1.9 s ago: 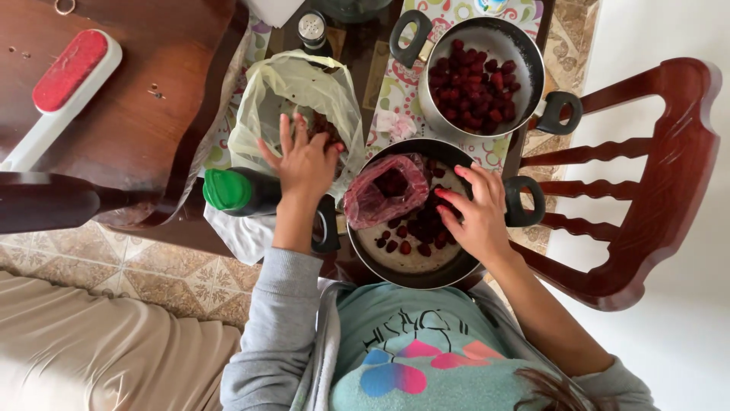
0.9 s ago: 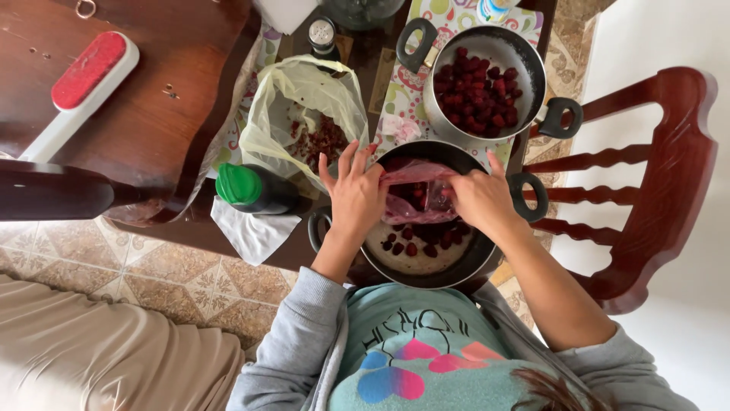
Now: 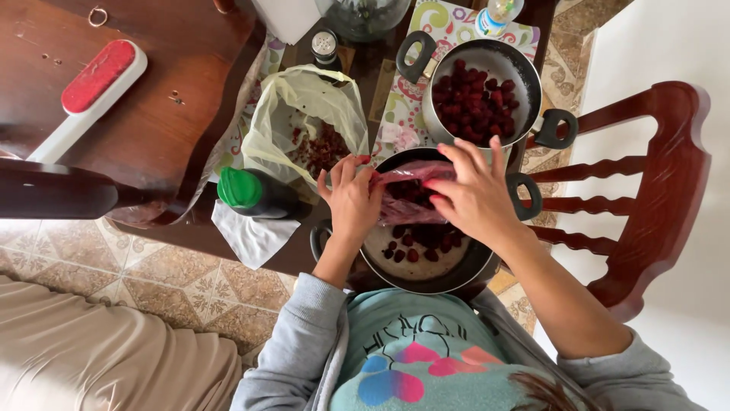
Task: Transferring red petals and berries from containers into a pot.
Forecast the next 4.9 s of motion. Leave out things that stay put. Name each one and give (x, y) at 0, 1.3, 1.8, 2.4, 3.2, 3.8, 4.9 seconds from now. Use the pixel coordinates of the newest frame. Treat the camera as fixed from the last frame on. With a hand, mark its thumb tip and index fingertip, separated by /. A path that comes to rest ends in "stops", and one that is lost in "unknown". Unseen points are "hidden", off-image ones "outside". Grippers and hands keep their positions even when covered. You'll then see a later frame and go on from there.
pink plastic bag of berries: (409, 192) (414, 190) (407, 193) (397, 197) (398, 199) (389, 200) (400, 199)
left hand: (380, 185)/(373, 172) (403, 188)/(392, 170) (367, 161)/(369, 152) (386, 213)/(381, 206) (387, 196)/(375, 174) (336, 151)/(319, 127) (377, 215)/(371, 211)
right hand: (435, 198)/(434, 183) (422, 187)/(422, 174) (423, 170)/(420, 160) (406, 194)/(403, 189) (398, 182)/(397, 171) (409, 196)/(409, 186) (436, 199)/(430, 194)

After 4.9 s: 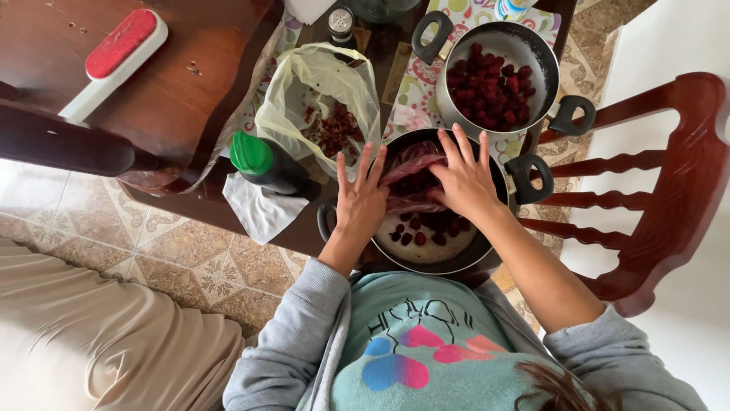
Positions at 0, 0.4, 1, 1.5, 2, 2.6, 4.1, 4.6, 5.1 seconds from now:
pink plastic bag of berries: (412, 179) (417, 179) (422, 179) (427, 176) (423, 174) (425, 184) (429, 186) stops
dark red berry: hidden hidden hidden hidden hidden (441, 174) (457, 187) stops
left hand: (388, 195)/(381, 191) (402, 202)/(396, 200) (411, 193)/(405, 171) (424, 181)/(417, 159) (424, 185)/(420, 165) (429, 178)/(432, 168) (442, 197)/(446, 174) (448, 198)/(452, 178) (449, 195)/(447, 173)
right hand: (448, 183)/(442, 177) (433, 175)/(435, 175) (423, 181)/(429, 168) (450, 162)/(430, 156) (444, 174)/(430, 164) (440, 183)/(443, 168) (460, 185)/(481, 182) (463, 187)/(483, 181) (463, 187)/(471, 182)

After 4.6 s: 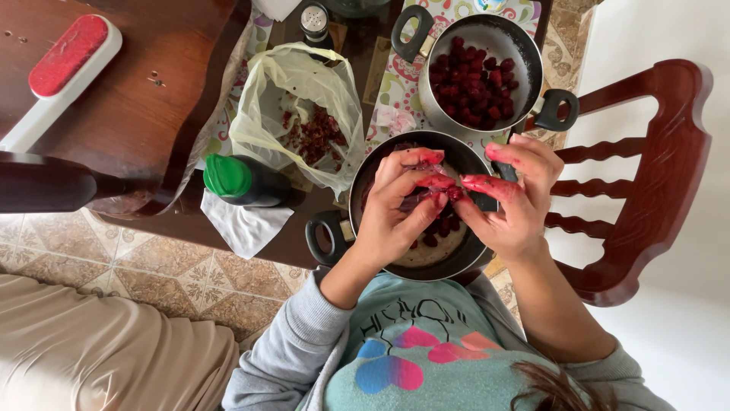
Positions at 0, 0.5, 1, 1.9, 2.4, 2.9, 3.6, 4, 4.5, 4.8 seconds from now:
pink plastic bag of berries: (422, 188) (424, 189) (423, 187) (419, 181) (409, 180) (409, 185) (402, 184) (392, 188) stops
left hand: (441, 201)/(444, 180) (442, 198)/(439, 176) (435, 203)/(435, 176) (410, 188)/(413, 173) (336, 139)/(338, 127) (327, 117)/(322, 118) (367, 148)/(357, 118) (363, 171)/(352, 151) (364, 134)/(365, 124) (371, 122)/(369, 112)
right hand: (456, 187)/(476, 182) (455, 188)/(464, 183) (446, 190)/(453, 186) (478, 123)/(495, 83) (464, 163)/(470, 137) (440, 197)/(442, 177) (413, 169)/(417, 164) (408, 178)/(413, 176) (409, 180)/(412, 173) (407, 174)/(413, 170)

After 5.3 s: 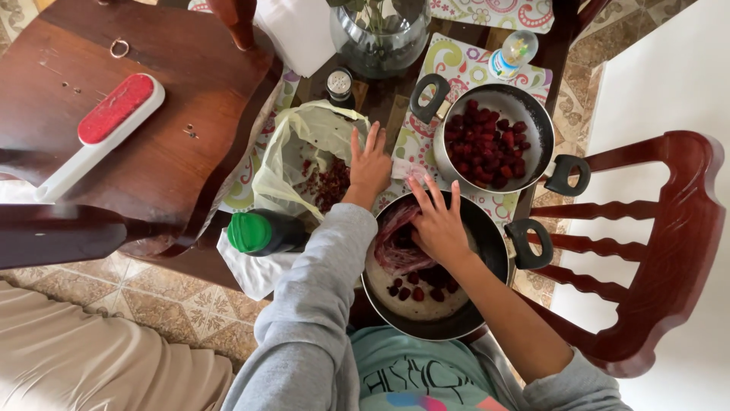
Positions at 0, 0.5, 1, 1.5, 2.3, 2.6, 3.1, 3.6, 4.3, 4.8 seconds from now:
pink plastic bag of berries: (399, 240) (399, 243) (400, 247) (396, 254) (432, 275) (436, 277) (439, 278) (435, 280) (437, 275) (438, 267)
left hand: (384, 171)/(381, 164) (386, 160)/(378, 150) (339, 175)/(337, 169) (352, 197)/(339, 175) (438, 269)/(444, 250) (441, 270)/(445, 248) (438, 269)/(448, 251) (443, 269)/(445, 246) (441, 274)/(446, 259) (435, 275)/(438, 260)
right hand: (414, 232)/(418, 224) (415, 236)/(419, 228) (416, 238)/(423, 231) (411, 239)/(418, 238) (454, 278)/(454, 254) (458, 270)/(464, 256) (457, 277)/(461, 252) (454, 276)/(459, 255) (454, 276)/(461, 257) (451, 275)/(455, 256)

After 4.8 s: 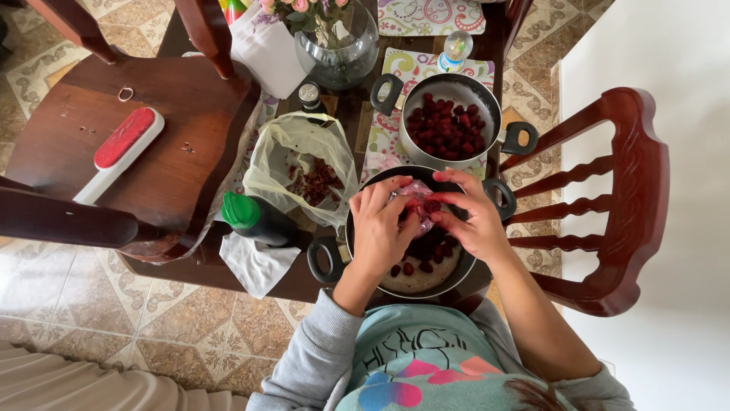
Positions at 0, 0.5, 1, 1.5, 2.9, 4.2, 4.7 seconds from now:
pink plastic bag of berries: (415, 207) (414, 206) (416, 207) (413, 207) (415, 212) (404, 208) (397, 211)
dark red berry: (431, 207) (430, 206) (425, 212) (430, 207) (429, 191) (475, 112) hidden
left hand: (414, 215)/(413, 199) (417, 212)/(416, 193) (418, 220)/(417, 204) (403, 209)/(402, 196) (413, 196)/(415, 180) (325, 152)/(317, 147) (327, 179)/(323, 173)
right hand: (431, 219)/(430, 200) (435, 217)/(431, 196) (433, 219)/(432, 201) (430, 219)/(430, 199) (445, 191)/(432, 196) (469, 121)/(482, 109) (415, 214)/(424, 201)

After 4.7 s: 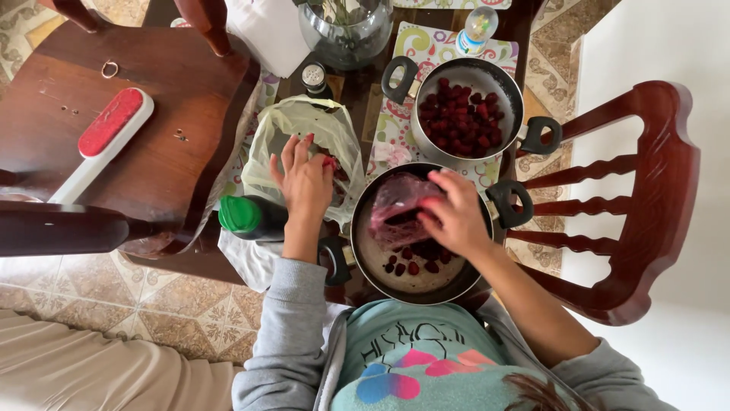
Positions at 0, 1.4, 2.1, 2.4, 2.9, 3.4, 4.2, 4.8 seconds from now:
pink plastic bag of berries: (401, 210) (398, 199) (395, 208) (393, 208) (402, 207) (416, 200) (412, 202) (418, 193)
left hand: (329, 169)/(326, 162) (377, 196)/(367, 188) (380, 199)/(374, 192) (381, 202)/(375, 194) (395, 210)/(381, 178) (414, 211)/(417, 187) (417, 207)/(414, 186) (412, 200)/(410, 188)
right hand: (420, 211)/(430, 198) (415, 201)/(412, 187) (393, 200)/(386, 178) (396, 201)/(398, 187) (414, 197)/(413, 188) (444, 196)/(420, 186) (435, 199)/(426, 185) (440, 202)/(430, 187)

